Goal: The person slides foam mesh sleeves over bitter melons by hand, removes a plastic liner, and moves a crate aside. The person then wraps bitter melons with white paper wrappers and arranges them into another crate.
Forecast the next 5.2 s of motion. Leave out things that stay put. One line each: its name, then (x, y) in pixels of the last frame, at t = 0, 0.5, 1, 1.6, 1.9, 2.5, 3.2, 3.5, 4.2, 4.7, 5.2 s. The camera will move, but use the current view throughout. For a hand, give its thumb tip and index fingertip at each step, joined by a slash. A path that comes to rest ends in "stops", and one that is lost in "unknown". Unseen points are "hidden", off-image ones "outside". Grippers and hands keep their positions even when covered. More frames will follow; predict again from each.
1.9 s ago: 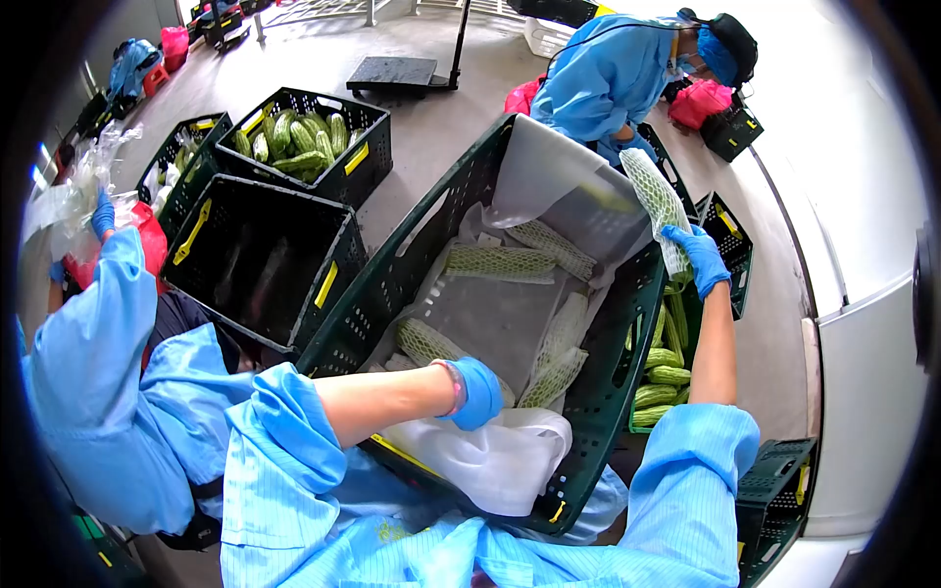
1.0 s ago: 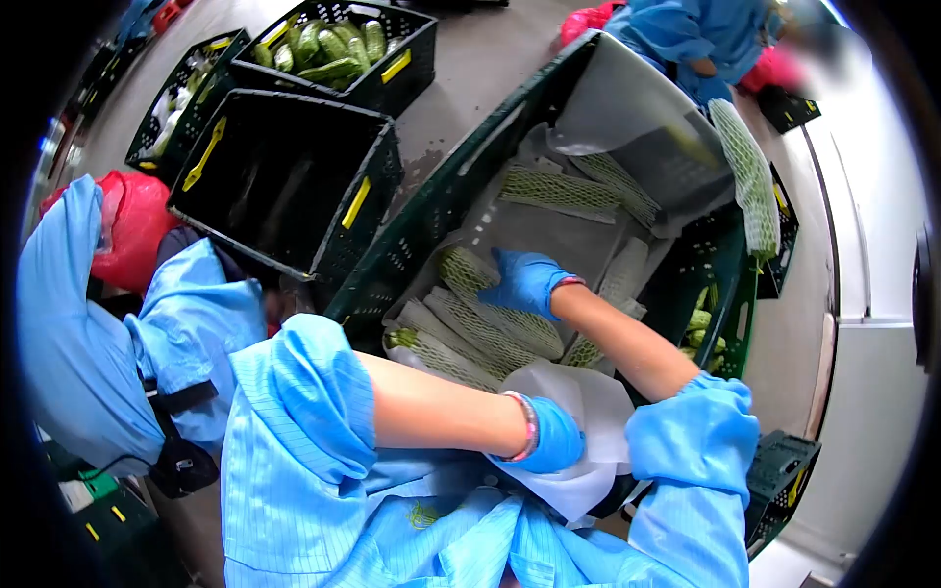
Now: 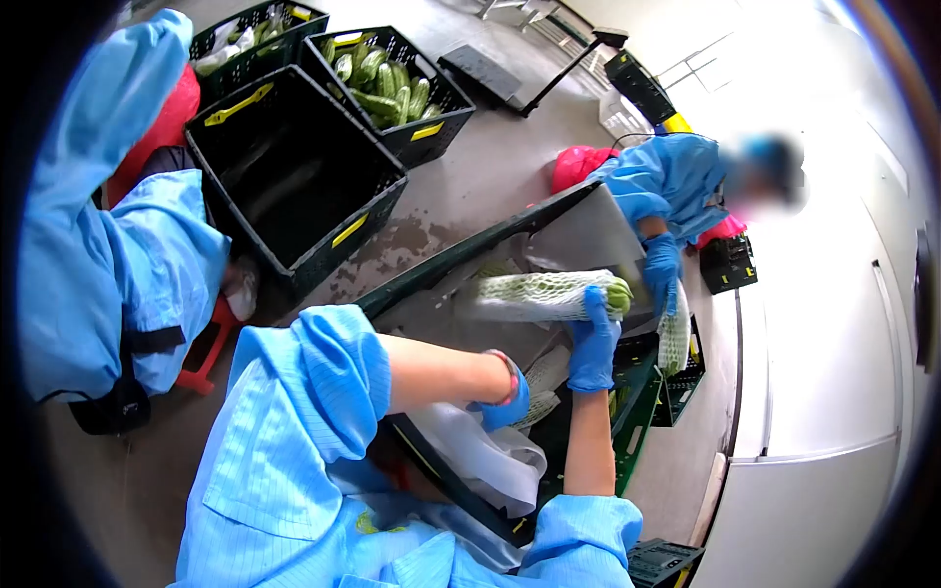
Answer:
thick bitter melon in white foam net: (550, 297) (592, 290) (549, 203) (538, 210) (574, 233) (537, 260) (518, 296) (508, 289) (536, 219) (530, 242) (535, 233)
left hand: (485, 423)/(483, 412) (591, 331)/(597, 312) (536, 152)/(565, 174) (521, 155)/(557, 177) (577, 207)/(592, 222) (527, 144)/(551, 167) (396, 110)/(422, 99) (388, 97)/(416, 87) (537, 160)/(537, 162) (506, 119)/(530, 136) (497, 118)/(529, 149)
right hand: (593, 294)/(595, 280) (663, 327)/(650, 298) (614, 313)/(609, 287) (548, 312)/(584, 286) (529, 319)/(562, 286) (534, 328)/(532, 294) (577, 345)/(514, 308) (560, 362)/(503, 316) (535, 318)/(588, 268) (578, 312)/(513, 307) (517, 335)/(580, 285)

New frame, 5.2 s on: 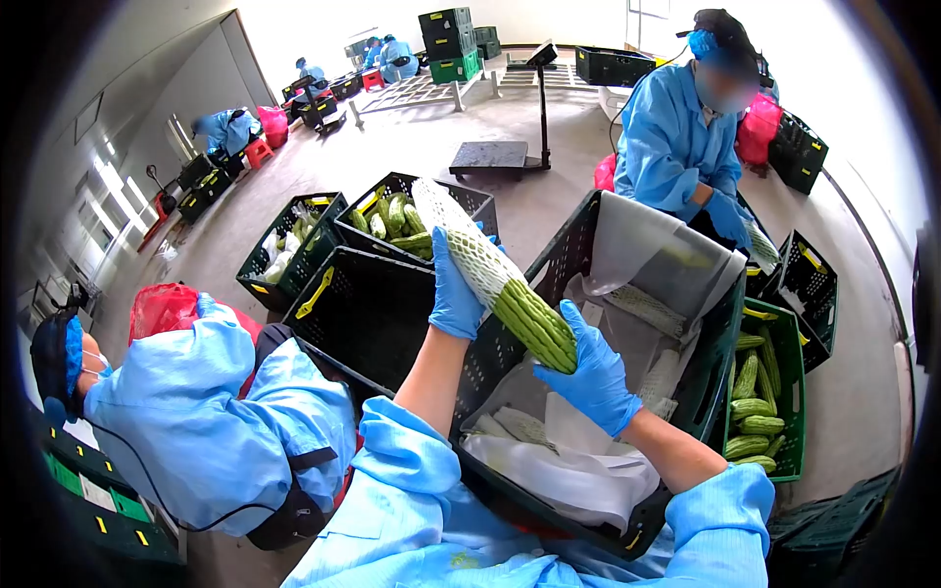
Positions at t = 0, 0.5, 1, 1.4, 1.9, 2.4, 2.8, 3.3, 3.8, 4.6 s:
thick bitter melon in white foam net: (504, 290) (502, 304) (565, 259) (574, 249) (563, 260) (568, 242) (620, 260) (641, 252) (718, 238) (722, 248)
left hand: (434, 230)/(479, 229) (434, 228)/(479, 219) (565, 275)/(584, 277) (575, 280)/(589, 275) (568, 278)/(588, 279) (588, 306)/(578, 271) (605, 337)/(595, 270) (620, 353)/(610, 270) (598, 381)/(608, 375) (592, 385)/(592, 381)
right hand: (541, 371)/(567, 305) (539, 370)/(523, 381) (560, 334)/(558, 338) (564, 332)/(559, 321) (568, 328)/(570, 329) (626, 285)/(617, 272) (599, 307)/(602, 280) (615, 298)/(616, 277) (722, 279)/(744, 259) (718, 268)/(736, 244)

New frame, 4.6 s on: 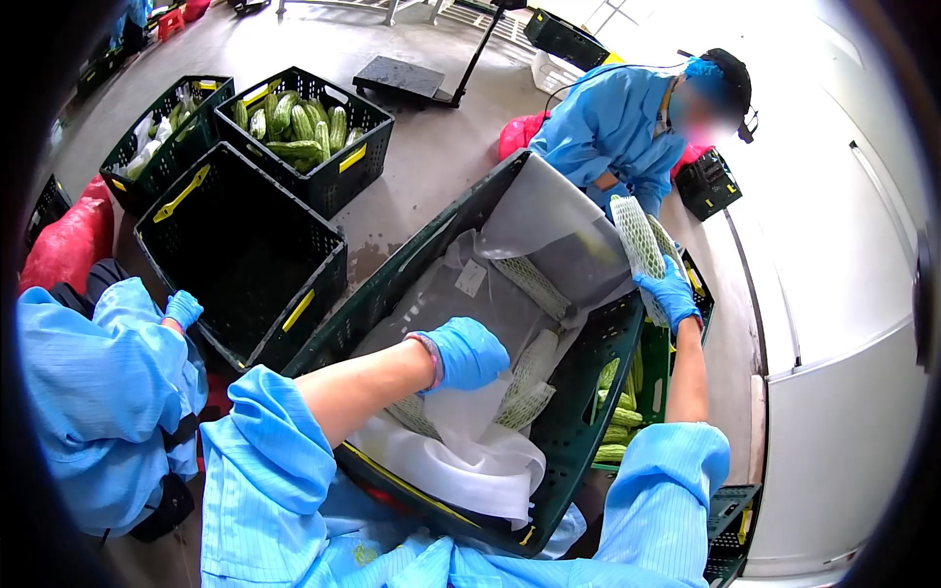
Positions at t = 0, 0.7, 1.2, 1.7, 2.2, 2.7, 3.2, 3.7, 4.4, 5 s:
slender bitter melon with stem: (412, 413) (412, 413) (412, 413) (363, 397) (384, 401) (459, 381) (532, 256) (533, 269) (477, 225) (387, 214)
white foam net sleeve with paper wrapper: (412, 413) (412, 413) (412, 413) (361, 395) (381, 398) (459, 381) (532, 256) (533, 269) (477, 225) (387, 214)
white plastic liner sheet: (459, 453) (462, 455) (481, 495) (478, 507) (490, 506) (477, 477) (462, 457) stops
left hand: (490, 371)/(487, 366) (484, 367)/(484, 354) (443, 508)/(453, 500) (442, 509)/(443, 502) (450, 504)/(452, 495) (454, 475)/(456, 465) (501, 364)/(491, 354) (518, 305)/(508, 296) (484, 199)/(488, 185) (321, 160)/(389, 151)
right hand: (637, 275)/(657, 257) (647, 274)/(673, 251) (460, 358)/(465, 330) (361, 401)/(358, 373) (370, 397)/(381, 388) (446, 348)/(458, 354) (608, 276)/(590, 262) (625, 280)/(608, 258) (571, 285)/(554, 261) (548, 299)/(519, 289)

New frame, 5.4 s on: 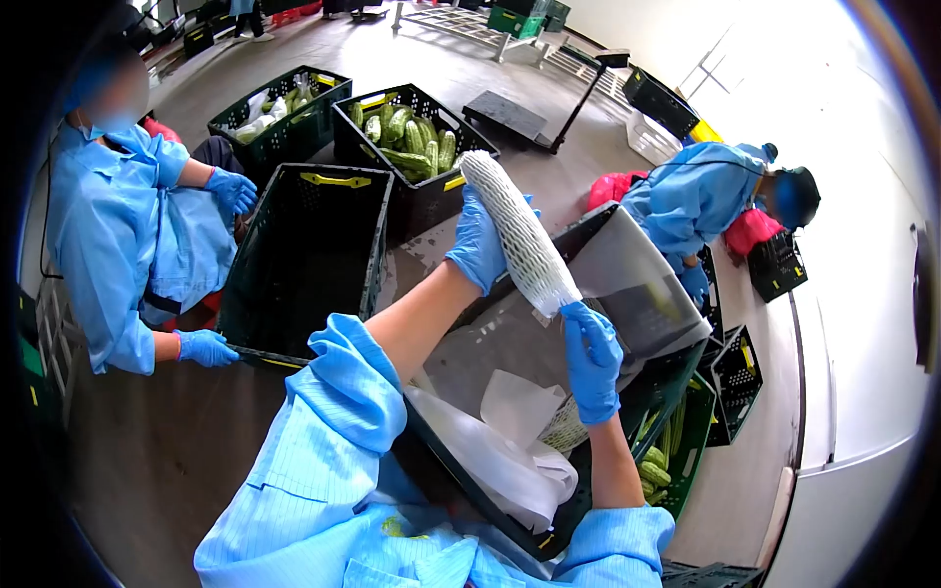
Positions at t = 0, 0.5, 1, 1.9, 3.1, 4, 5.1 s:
slender bitter melon with stem: (520, 235) (550, 259) (570, 281) (532, 280) (562, 269) (540, 269) (534, 274)
white foam net sleeve with paper wrapper: (520, 235) (550, 256) (569, 273) (530, 261) (538, 188) (537, 184) (511, 188)
left hand: (469, 178)/(518, 189) (516, 196)/(552, 207) (579, 248)/(585, 245) (509, 175)/(532, 190) (523, 171)/(551, 183) (531, 189)/(549, 205) (511, 191)/(538, 203)
right hand: (571, 324)/(574, 308) (562, 323)/(568, 300) (554, 329)/(562, 307) (530, 338)/(526, 320) (562, 322)/(560, 306) (543, 335)/(525, 318) (582, 316)/(529, 316)

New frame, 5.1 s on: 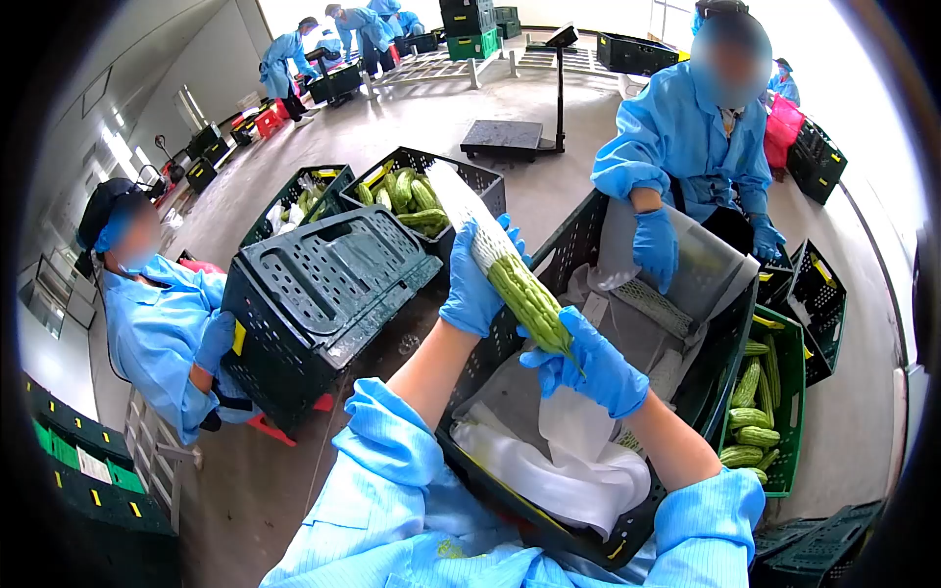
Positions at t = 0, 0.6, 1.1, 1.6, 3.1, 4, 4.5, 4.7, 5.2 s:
slender bitter melon with stem: (518, 287) (515, 285) (501, 291) (504, 288) (528, 275) (535, 275) (529, 268) (530, 269) (532, 276)
white foam net sleeve with paper wrapper: (470, 216) (466, 206) (430, 218) (432, 216) (448, 189) (457, 189) (448, 183) (453, 185) (463, 186)
left hand: (468, 220)/(506, 218) (472, 209)/(491, 213) (428, 218)/(459, 211) (433, 217)/(459, 206) (466, 215)/(484, 202) (505, 245)/(499, 208) (475, 216)/(485, 198) (488, 228)/(491, 202) (492, 233)/(493, 206)
right hand: (571, 311)/(524, 329) (541, 336)/(537, 329) (530, 358)/(537, 339) (537, 357)/(541, 338) (571, 327)/(568, 311) (577, 322)/(575, 307) (573, 321)/(576, 305) stops

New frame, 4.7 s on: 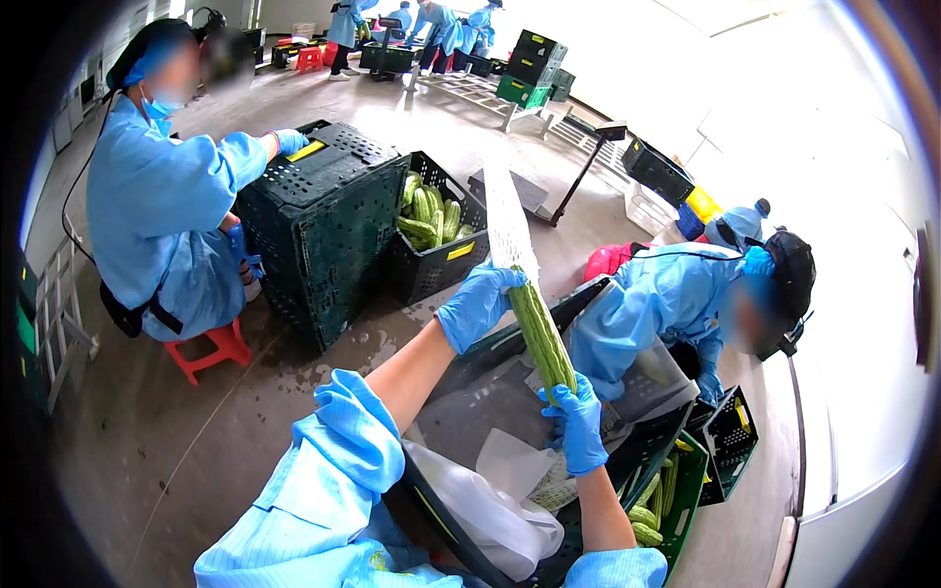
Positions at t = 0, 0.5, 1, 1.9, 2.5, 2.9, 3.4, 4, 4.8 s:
slender bitter melon with stem: (537, 326) (535, 332) (534, 337) (530, 328) (530, 332) (534, 334) (528, 331) (541, 355) (660, 549)
white foam net sleeve with paper wrapper: (507, 223) (512, 228) (509, 222) (497, 225) (503, 230) (502, 228) (490, 231) (496, 246) (557, 277)
left hand: (522, 276)/(528, 254) (519, 281)/(526, 258) (522, 276)/(526, 260) (508, 256)/(521, 253) (514, 283)/(522, 255) (517, 280)/(523, 255) (504, 256)/(515, 255) (498, 250)/(519, 258) (532, 322)/(525, 318)
right hand: (556, 385)/(558, 371) (551, 386)/(552, 374) (547, 390)/(555, 373) (543, 391)/(555, 373) (546, 389)/(553, 374) (546, 387)/(552, 375) (541, 390)/(548, 374) (571, 394)/(544, 392) (674, 548)/(659, 545)

